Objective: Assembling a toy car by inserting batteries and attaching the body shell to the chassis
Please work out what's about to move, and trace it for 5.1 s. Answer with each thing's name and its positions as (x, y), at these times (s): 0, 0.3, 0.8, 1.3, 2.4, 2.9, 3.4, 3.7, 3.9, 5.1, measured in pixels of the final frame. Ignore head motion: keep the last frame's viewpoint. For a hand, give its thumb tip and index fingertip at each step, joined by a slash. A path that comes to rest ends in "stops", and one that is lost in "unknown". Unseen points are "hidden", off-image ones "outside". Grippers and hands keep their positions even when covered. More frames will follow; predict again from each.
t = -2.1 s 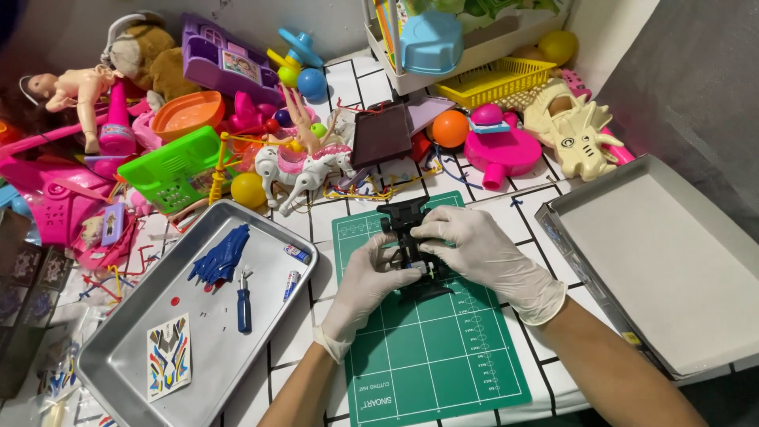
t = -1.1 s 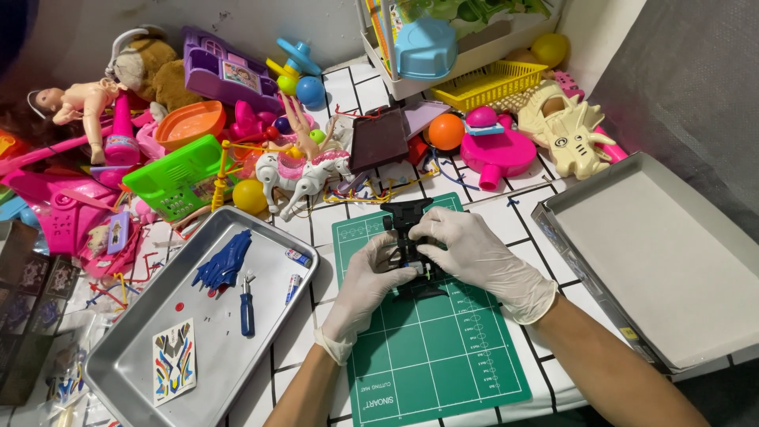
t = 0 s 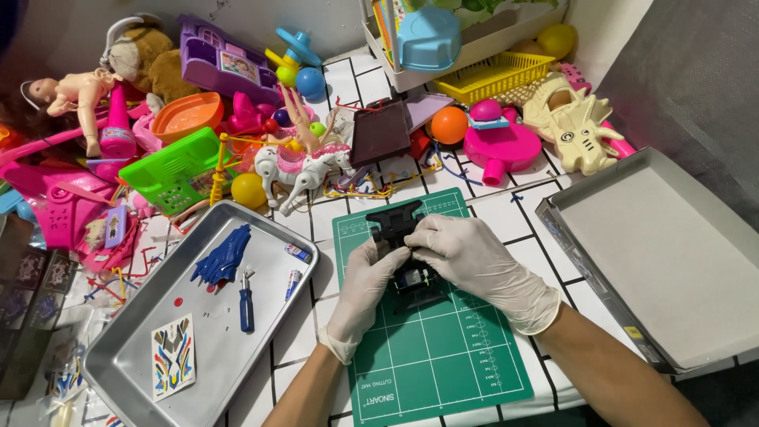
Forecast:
black toy car chassis: (406, 256) (403, 256) (401, 254) (408, 259) (414, 263) (420, 268) stops
left hand: (415, 247)/(414, 240) (418, 248)/(411, 241) (414, 249)/(407, 247) (419, 248)/(414, 239) (419, 256)/(413, 239) (425, 264)/(418, 241) (422, 262)/(417, 242) (421, 261)/(417, 243) (421, 262)/(417, 244) (425, 266)/(422, 247)
right hand: (416, 249)/(412, 247) (413, 250)/(412, 249) (423, 237)/(417, 228) (420, 248)/(416, 240) (411, 242)/(411, 188) (425, 248)/(406, 210) (426, 247)/(410, 211) (428, 246)/(414, 214) (431, 246)/(416, 214) (427, 249)/(419, 224)

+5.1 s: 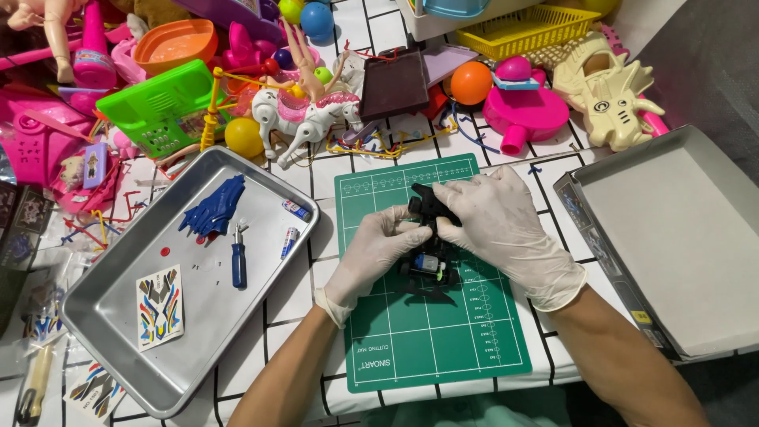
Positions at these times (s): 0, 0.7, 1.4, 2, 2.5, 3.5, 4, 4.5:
left hand: (440, 236)/(435, 216) (440, 235)/(434, 217) (438, 234)/(432, 214) (432, 237)/(425, 224) (433, 240)/(425, 220) (419, 223)/(416, 209) (400, 202)/(413, 199) (416, 210)/(420, 193)
right hand: (439, 217)/(433, 190) (445, 220)/(437, 195) (445, 218)/(436, 190) (440, 217)/(438, 202) (436, 216)/(439, 204) (451, 184)/(446, 154) (444, 201)/(440, 167) (444, 196)/(440, 162)

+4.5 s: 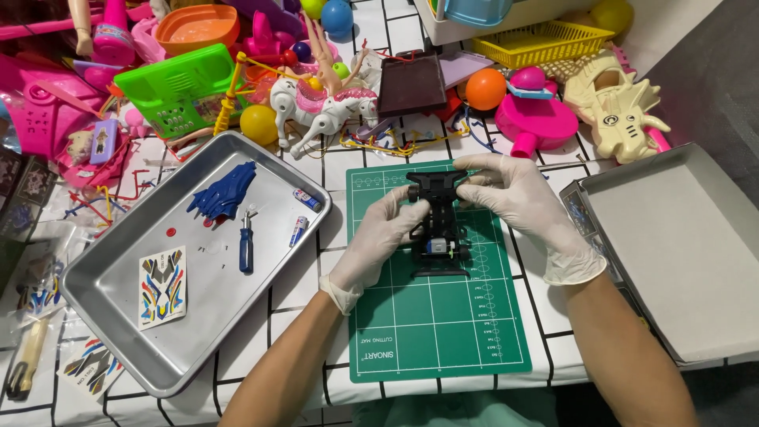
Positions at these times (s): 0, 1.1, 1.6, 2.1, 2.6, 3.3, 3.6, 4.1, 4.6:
black toy car chassis: (440, 223) (435, 223) (443, 170) (423, 181) (421, 184) (416, 215) (419, 222) (418, 216) (425, 219)
blue car body shell: (223, 193) (223, 193) (223, 193) (209, 206) (220, 206) (442, 183) (422, 208) (421, 207) (435, 197)
left hand: (432, 203)/(433, 189) (442, 234)/(432, 194) (437, 213)/(437, 195) (421, 182)/(415, 168) (415, 186)/(407, 170) (414, 198)/(408, 174) (405, 188)/(423, 185) (415, 198)/(411, 180) (392, 187)/(421, 181)
right hand: (458, 192)/(456, 160) (442, 196)/(459, 127) (338, 230)/(316, 213) (195, 244)/(179, 192) (218, 223)/(215, 209) (479, 218)/(464, 209) (470, 237)/(445, 235) (434, 269)/(441, 225) (460, 233)/(449, 189)

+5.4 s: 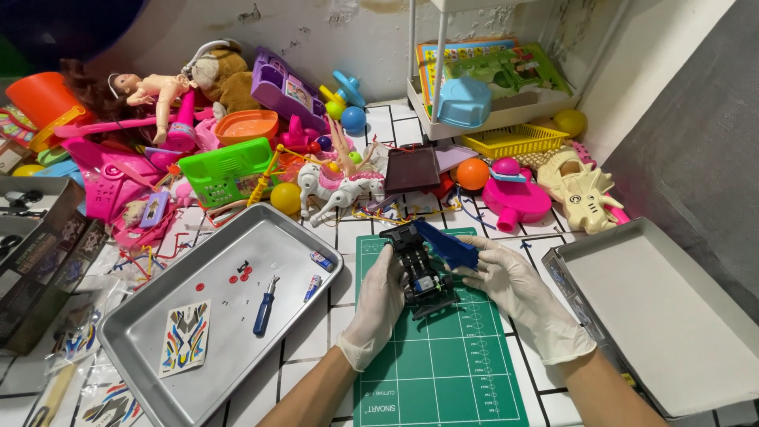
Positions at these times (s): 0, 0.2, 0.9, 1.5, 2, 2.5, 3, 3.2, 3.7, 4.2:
black toy car chassis: (419, 270) (417, 273) (419, 288) (420, 290) stops
blue car body shell: (448, 247) (446, 248) (450, 249) (446, 256) (438, 262) (423, 276) (424, 280) (425, 280) (422, 283) (417, 285)
left hand: (391, 240)/(404, 233) (390, 240)/(396, 233) (399, 266)/(389, 259) (391, 257)/(383, 231) (408, 273)/(397, 237) (409, 275)/(400, 241) (408, 276)/(403, 247) (407, 275)/(402, 247) (400, 276)/(403, 248) (400, 274)/(403, 249)
right hand: (481, 255)/(460, 237) (476, 257)/(456, 234) (481, 258)/(455, 230) (487, 253)/(455, 237) (455, 274)/(445, 246) (431, 309)/(427, 267) (439, 327)/(424, 277) (452, 310)/(425, 279) (450, 319)/(426, 279) (440, 325)/(424, 285)

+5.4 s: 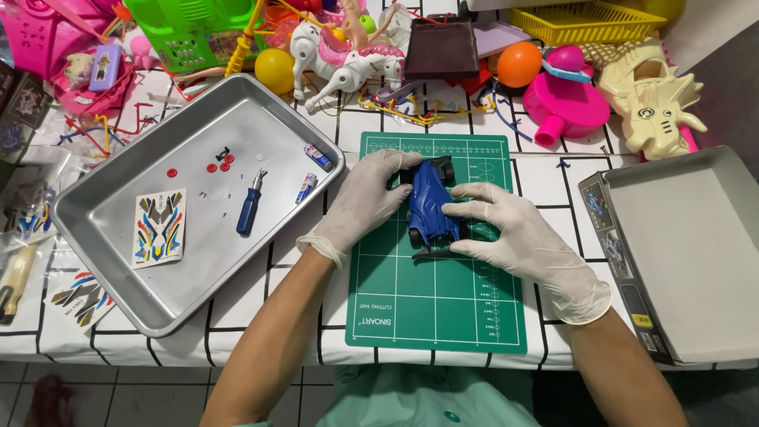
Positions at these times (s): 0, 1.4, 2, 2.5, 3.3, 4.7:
left hand: (408, 186)/(424, 156) (409, 186)/(421, 160) (412, 185)/(422, 162) (432, 194)/(418, 161) (439, 195)/(403, 146) (446, 214)/(410, 160)

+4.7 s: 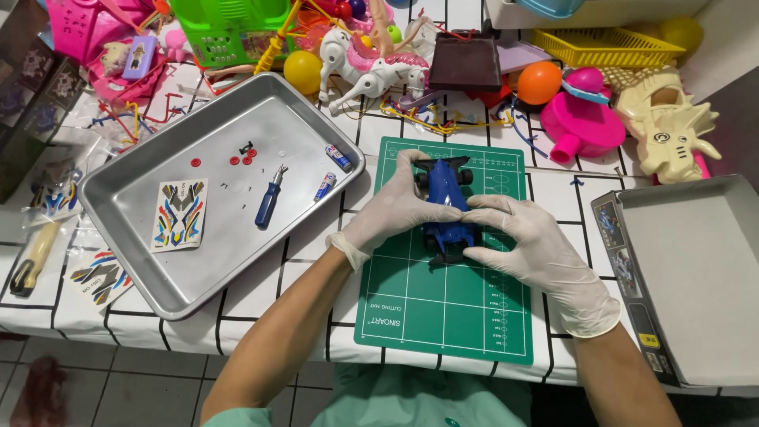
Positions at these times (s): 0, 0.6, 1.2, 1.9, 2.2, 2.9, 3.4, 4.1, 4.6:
black toy car chassis: (446, 210) (445, 208) (443, 198) (431, 163) (434, 158) (416, 158) (420, 158) stops
blue car body shell: (446, 203) (446, 202) (445, 192) (433, 162) (436, 156) (418, 150) (425, 154) stops
small black body clip: (245, 148) (245, 148) (245, 148) (249, 146) (280, 136) (410, 97) (461, 179) stops
left hand: (464, 221)/(430, 166) (463, 220)/(429, 162) (463, 206)/(446, 185) (398, 144)/(398, 127) (386, 135)/(385, 118) (435, 139)/(422, 116) (444, 143)/(418, 128) (450, 149)/(422, 135) (450, 143)/(420, 136)
right hand: (465, 250)/(464, 220) (465, 251)/(461, 220) (461, 244)/(459, 209) (257, 140)/(239, 135) (261, 133)/(252, 135) (414, 100)/(404, 80) (465, 181)/(465, 171) (468, 175)/(466, 167) (468, 173)/(464, 170)

